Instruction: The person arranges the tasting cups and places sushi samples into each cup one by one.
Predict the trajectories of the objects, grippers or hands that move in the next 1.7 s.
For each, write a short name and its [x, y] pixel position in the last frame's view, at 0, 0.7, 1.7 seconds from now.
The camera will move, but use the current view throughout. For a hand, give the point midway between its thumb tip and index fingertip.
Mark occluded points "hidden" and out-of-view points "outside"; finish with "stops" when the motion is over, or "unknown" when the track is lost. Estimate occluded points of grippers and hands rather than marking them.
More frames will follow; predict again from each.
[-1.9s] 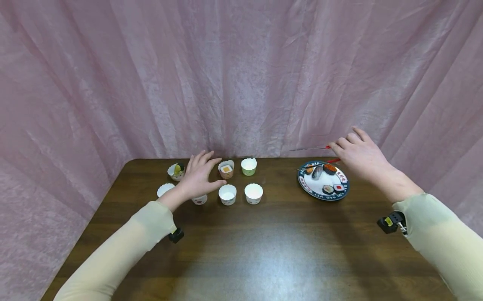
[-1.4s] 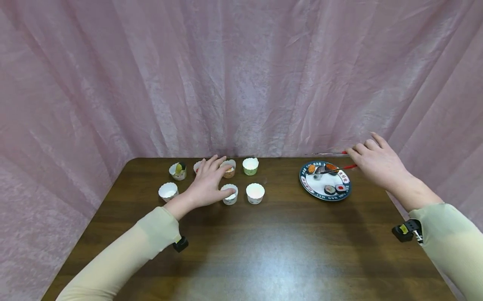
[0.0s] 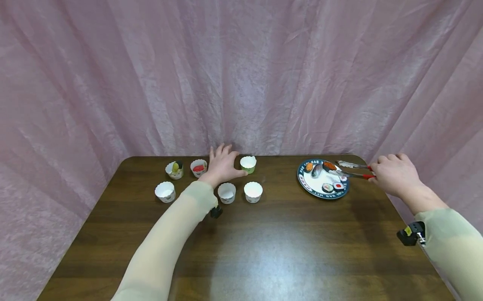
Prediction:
metal tongs with red handles: [362, 171] [355, 170] [353, 162]
red roe sushi wrapped in seaweed: [329, 166] [329, 166] [325, 157]
right hand: [369, 177] [363, 176] [362, 166]

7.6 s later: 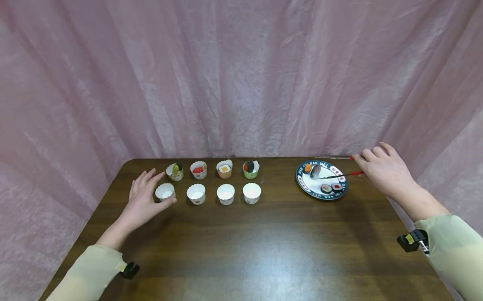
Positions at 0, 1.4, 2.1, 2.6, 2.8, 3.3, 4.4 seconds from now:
metal tongs with red handles: [349, 166] [332, 164] [329, 166] [329, 167] [329, 167] [327, 163] [265, 153]
orange-topped sushi: [308, 168] [308, 168] [308, 167] [307, 168] [306, 168] [304, 164] [241, 158]
left hand: [169, 185] [163, 194] stops
right hand: [354, 165] [336, 166] [334, 170] [333, 169] [333, 168] [333, 160] [273, 151]

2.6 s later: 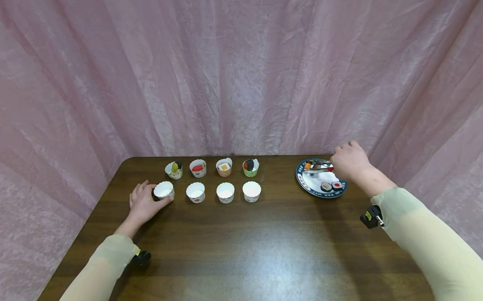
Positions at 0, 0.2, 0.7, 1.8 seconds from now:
metal tongs with red handles: [329, 166] [329, 165] [327, 161] [265, 152]
orange-topped sushi: [307, 166] [307, 166] [304, 162] [240, 157]
right hand: [334, 168] [334, 167] [334, 159] [273, 149]

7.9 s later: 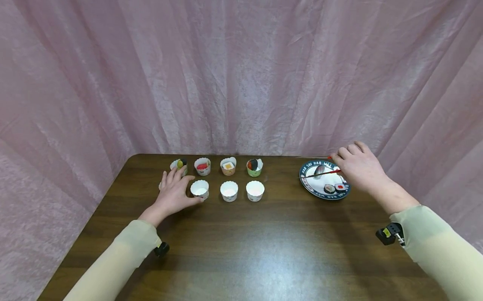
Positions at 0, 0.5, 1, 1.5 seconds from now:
metal tongs with red handles: [329, 166] [341, 161] [344, 158] [335, 156]
right hand: [332, 164] [347, 155] [348, 152] [337, 152]

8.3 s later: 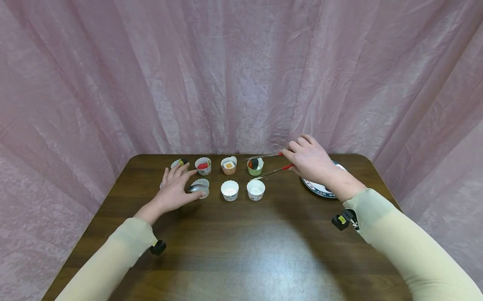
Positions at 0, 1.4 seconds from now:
metal tongs with red handles: [281, 162] [335, 167]
right hand: [283, 160] [337, 167]

